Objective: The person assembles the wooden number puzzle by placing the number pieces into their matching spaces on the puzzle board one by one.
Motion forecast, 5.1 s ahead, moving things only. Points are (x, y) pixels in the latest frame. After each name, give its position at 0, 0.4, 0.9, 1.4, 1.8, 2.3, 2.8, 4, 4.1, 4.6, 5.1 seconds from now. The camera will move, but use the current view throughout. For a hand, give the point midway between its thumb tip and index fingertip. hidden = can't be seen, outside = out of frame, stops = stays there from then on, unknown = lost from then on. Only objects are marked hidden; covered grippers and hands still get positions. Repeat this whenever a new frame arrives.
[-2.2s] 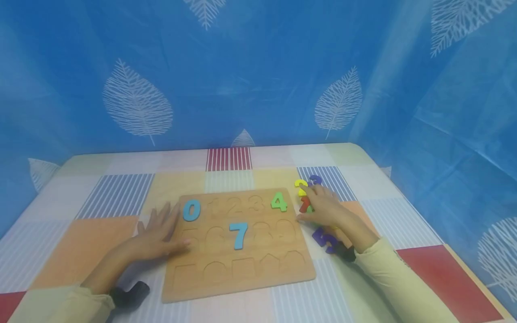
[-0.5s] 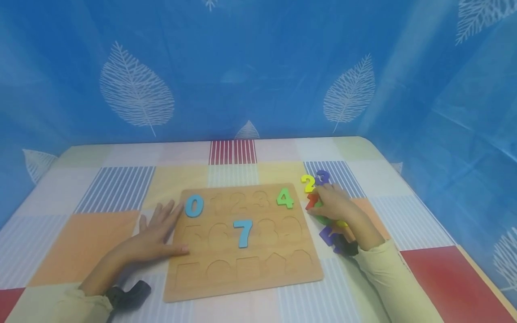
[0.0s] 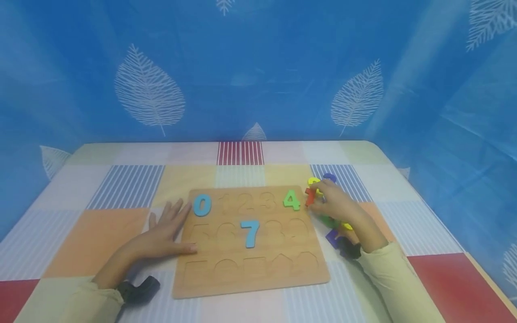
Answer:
red number 1 piece: (310, 197) (285, 192) (250, 188) (223, 194) (223, 200) (225, 204) stops
right hand: (311, 199) (285, 194) (251, 191) (225, 197) (223, 202) (226, 208) (232, 208) (309, 184) (312, 184) (316, 187) (310, 190)

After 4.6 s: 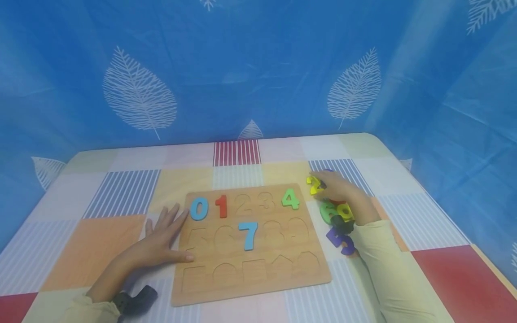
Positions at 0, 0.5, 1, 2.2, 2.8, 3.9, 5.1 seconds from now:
yellow number 2 piece: (314, 185) (311, 186) (291, 184) (243, 194) (241, 201) stops
right hand: (315, 184) (309, 187) (288, 185) (240, 196) (239, 204) (259, 187) (325, 171)

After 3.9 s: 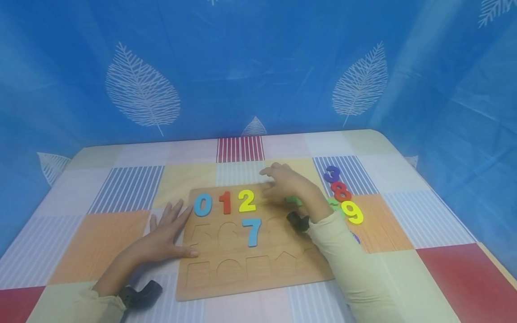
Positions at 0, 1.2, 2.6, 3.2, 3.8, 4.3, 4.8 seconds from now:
purple number 3 piece: (332, 174) (333, 172) (302, 176) (288, 181) (280, 188) (273, 194) (270, 198)
right hand: (263, 185) (329, 169) (301, 175) (288, 182) (277, 190) (271, 199) (268, 203)

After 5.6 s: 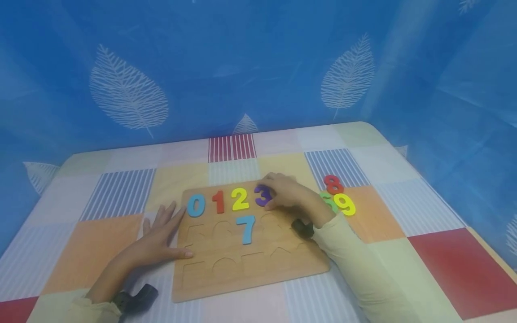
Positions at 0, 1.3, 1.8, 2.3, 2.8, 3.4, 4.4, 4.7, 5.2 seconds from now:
purple number 5 piece: (336, 227) (336, 227) (359, 234) (350, 233) (304, 230) (273, 224) (195, 237) (188, 240) (188, 241)
right hand: (261, 198) (333, 206) (353, 232) (345, 231) (303, 232) (273, 226) (198, 241) (189, 238) (187, 236)

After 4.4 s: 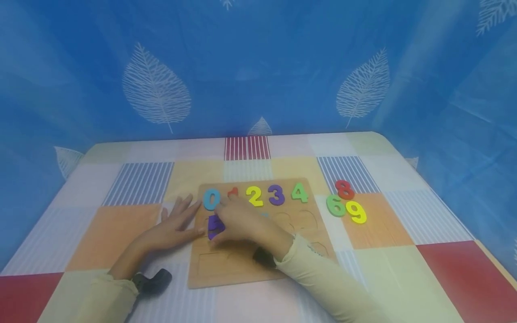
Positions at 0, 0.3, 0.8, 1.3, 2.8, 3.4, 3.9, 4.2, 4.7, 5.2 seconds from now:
green number 6 piece: (336, 205) (336, 205) (336, 205) (336, 205) (336, 204) (326, 204) (293, 213) (278, 219) (249, 225) (239, 227)
right hand: (215, 232) (206, 229) (204, 226) (208, 229) (334, 207) (325, 207) (292, 217) (277, 219) (249, 229) (238, 231)

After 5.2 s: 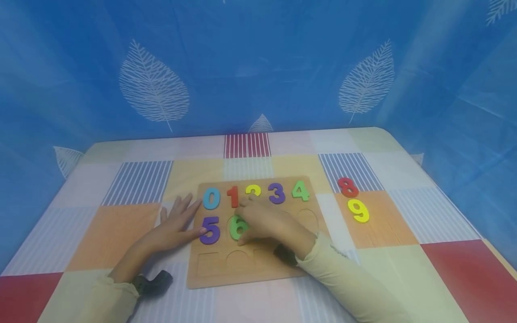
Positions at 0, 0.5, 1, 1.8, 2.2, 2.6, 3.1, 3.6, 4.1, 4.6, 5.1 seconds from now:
red number 8 piece: (348, 188) (348, 188) (348, 188) (349, 186) (349, 186) (349, 186) (334, 188) (328, 198) (316, 209) (297, 215) (285, 220)
right hand: (237, 231) (234, 232) (255, 220) (322, 194) (343, 188) (346, 187) (333, 189) (325, 202) (315, 216) (296, 219) (283, 225)

